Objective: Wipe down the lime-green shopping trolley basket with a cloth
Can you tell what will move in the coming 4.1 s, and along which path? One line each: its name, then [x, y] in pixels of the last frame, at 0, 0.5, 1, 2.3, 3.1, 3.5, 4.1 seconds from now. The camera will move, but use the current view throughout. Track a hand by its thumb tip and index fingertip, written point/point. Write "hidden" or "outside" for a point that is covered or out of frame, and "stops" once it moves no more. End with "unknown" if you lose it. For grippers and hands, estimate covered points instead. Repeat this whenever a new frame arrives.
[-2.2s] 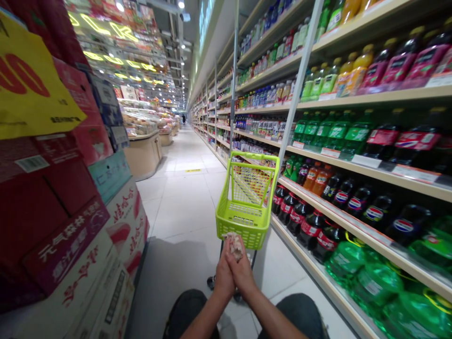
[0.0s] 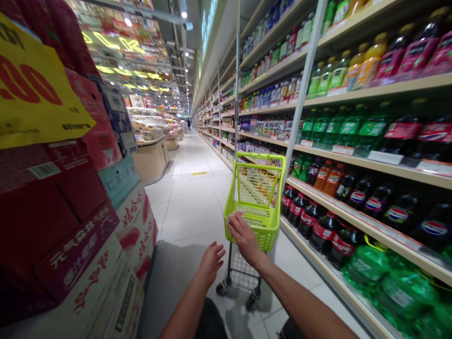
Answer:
small pale patterned cloth: [233, 221] [246, 220] [265, 232] [263, 220] [248, 240] [251, 247] [233, 226]
left hand: [223, 249]/[220, 241] [234, 250]/[232, 245] [243, 252]/[242, 245] [244, 257]/[243, 252] [257, 250]/[256, 248] [254, 264]/[255, 264] [232, 260]/[230, 252]
right hand: [233, 236]/[226, 229] [246, 242]/[239, 236] [264, 245]/[255, 239] [269, 234]/[258, 226] [258, 242]/[246, 232] [262, 248]/[251, 238] [242, 241]/[230, 236]

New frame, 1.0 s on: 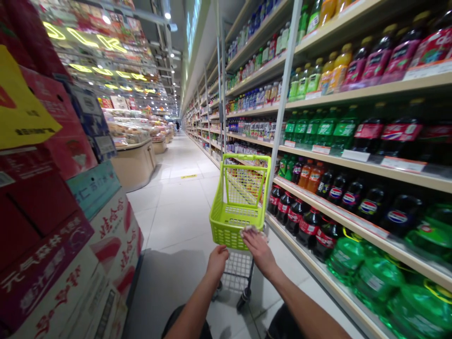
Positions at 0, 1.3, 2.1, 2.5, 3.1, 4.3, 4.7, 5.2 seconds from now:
small pale patterned cloth: [250, 232] [247, 220] [232, 241] [235, 248] [218, 228] [220, 254] [211, 270] [213, 232]
left hand: [228, 253]/[227, 246] [229, 258]/[228, 253] [241, 251]/[240, 249] [237, 265]/[240, 264] [217, 262]/[216, 255] [226, 256]/[224, 254] [217, 255]/[216, 260] [198, 238]/[202, 238]
right hand: [249, 245]/[240, 240] [253, 233]/[242, 226] [241, 243]/[230, 233] [246, 248]/[235, 239] [227, 242]/[216, 238] [230, 262]/[219, 248] [217, 277]/[204, 265] [213, 245]/[209, 244]

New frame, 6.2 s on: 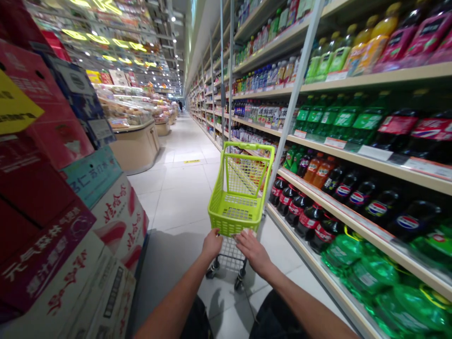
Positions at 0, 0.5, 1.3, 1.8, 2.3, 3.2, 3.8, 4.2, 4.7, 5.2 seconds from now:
lime-green shopping trolley: [239, 201] [238, 201] [238, 201] [240, 204] [245, 205] [243, 199] [246, 202] [243, 209] [245, 211] [247, 213]
small pale patterned cloth: [242, 236] [236, 225] [232, 215] [232, 222] [260, 225] [269, 233] [274, 217] [288, 220] [263, 210] [263, 207]
left hand: [221, 238]/[221, 231] [217, 237]/[218, 225] [211, 224]/[220, 213] [218, 236]/[227, 222] [229, 238]/[234, 226] [244, 232]/[252, 222] [229, 210]/[235, 197] [218, 213]/[226, 197] [196, 207]/[195, 189] [202, 211]/[202, 191]
right hand: [242, 248]/[237, 246] [236, 242]/[230, 240] [231, 220]/[223, 214] [238, 237]/[228, 227] [262, 237]/[252, 225] [278, 243]/[268, 228] [278, 227]/[272, 213] [289, 227]/[283, 213] [267, 220]/[260, 206] [264, 216]/[254, 203]

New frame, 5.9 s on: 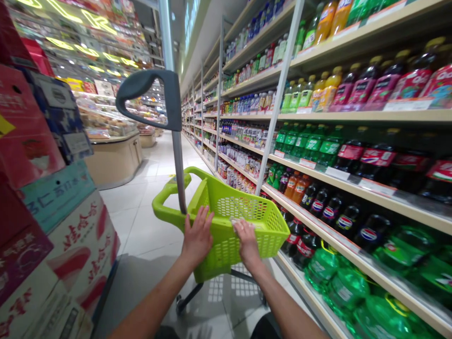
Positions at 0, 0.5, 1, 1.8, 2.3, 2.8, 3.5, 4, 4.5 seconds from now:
small pale patterned cloth: [239, 224] [252, 227] [231, 228] [220, 222] [194, 239] [238, 226] [254, 256] [273, 234] [281, 235]
left hand: [204, 232]/[209, 214] [201, 234]/[208, 219] [200, 237]/[208, 220] [166, 234]/[175, 211] [161, 236]/[174, 213] [199, 246]/[209, 227] [229, 247]/[236, 231] [240, 251]/[248, 236] [226, 247]/[235, 231]
right hand: [248, 237]/[238, 225] [261, 239]/[251, 226] [244, 243]/[232, 228] [224, 231]/[214, 218] [205, 251]/[196, 242] [240, 246]/[230, 234] [261, 260]/[252, 248] [281, 252]/[273, 238] [288, 247]/[284, 230]

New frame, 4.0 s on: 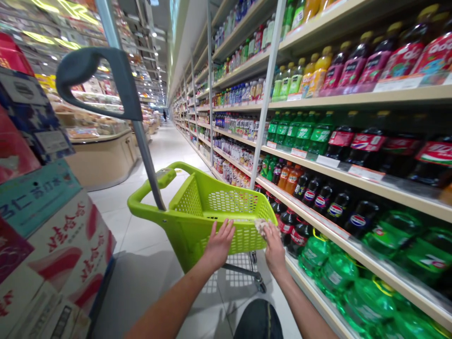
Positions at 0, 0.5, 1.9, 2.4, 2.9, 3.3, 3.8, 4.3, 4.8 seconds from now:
lime-green shopping trolley: [210, 218] [210, 217] [222, 223] [218, 225] [209, 227] [211, 226] [207, 229] [198, 231] [199, 228]
small pale patterned cloth: [262, 226] [270, 227] [249, 225] [242, 220] [198, 219] [241, 222] [192, 216] [133, 157] [142, 154]
left hand: [228, 244]/[235, 230] [214, 241]/[222, 225] unknown
right hand: [269, 244]/[262, 230] [277, 238]/[272, 222] [255, 227]/[248, 216] [248, 229]/[239, 219] [201, 232]/[189, 222] [242, 235]/[231, 223] [199, 229]/[185, 219] [144, 175]/[124, 167] [149, 176]/[131, 167]

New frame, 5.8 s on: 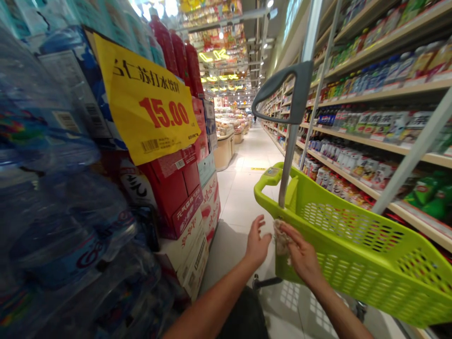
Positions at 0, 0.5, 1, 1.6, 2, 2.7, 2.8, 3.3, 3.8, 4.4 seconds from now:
lime-green shopping trolley: [343, 245] [343, 245] [343, 245] [335, 233] [334, 233] [330, 229] [328, 230] [325, 229] [324, 228] [325, 225]
small pale patterned cloth: [281, 238] [280, 236] [277, 208] [294, 242] [313, 248] [361, 248] [365, 267] [392, 296] [451, 311] [392, 263]
left hand: [269, 234]/[266, 215] [290, 251]/[287, 245] [268, 228]/[269, 224] [277, 233]/[281, 223] [295, 247]/[305, 237] [332, 269]/[346, 258] [336, 274]/[352, 263] [357, 289]/[373, 278] [351, 285]/[368, 276] [329, 273]/[344, 265]
right hand: [287, 239]/[279, 226] [289, 250]/[282, 232] [281, 228]/[271, 218] [299, 250]/[288, 242] [318, 258]/[306, 245] [372, 279]/[355, 256] [372, 288]/[354, 266] [409, 317]/[382, 286] outside/[440, 304] [398, 297]/[383, 269]

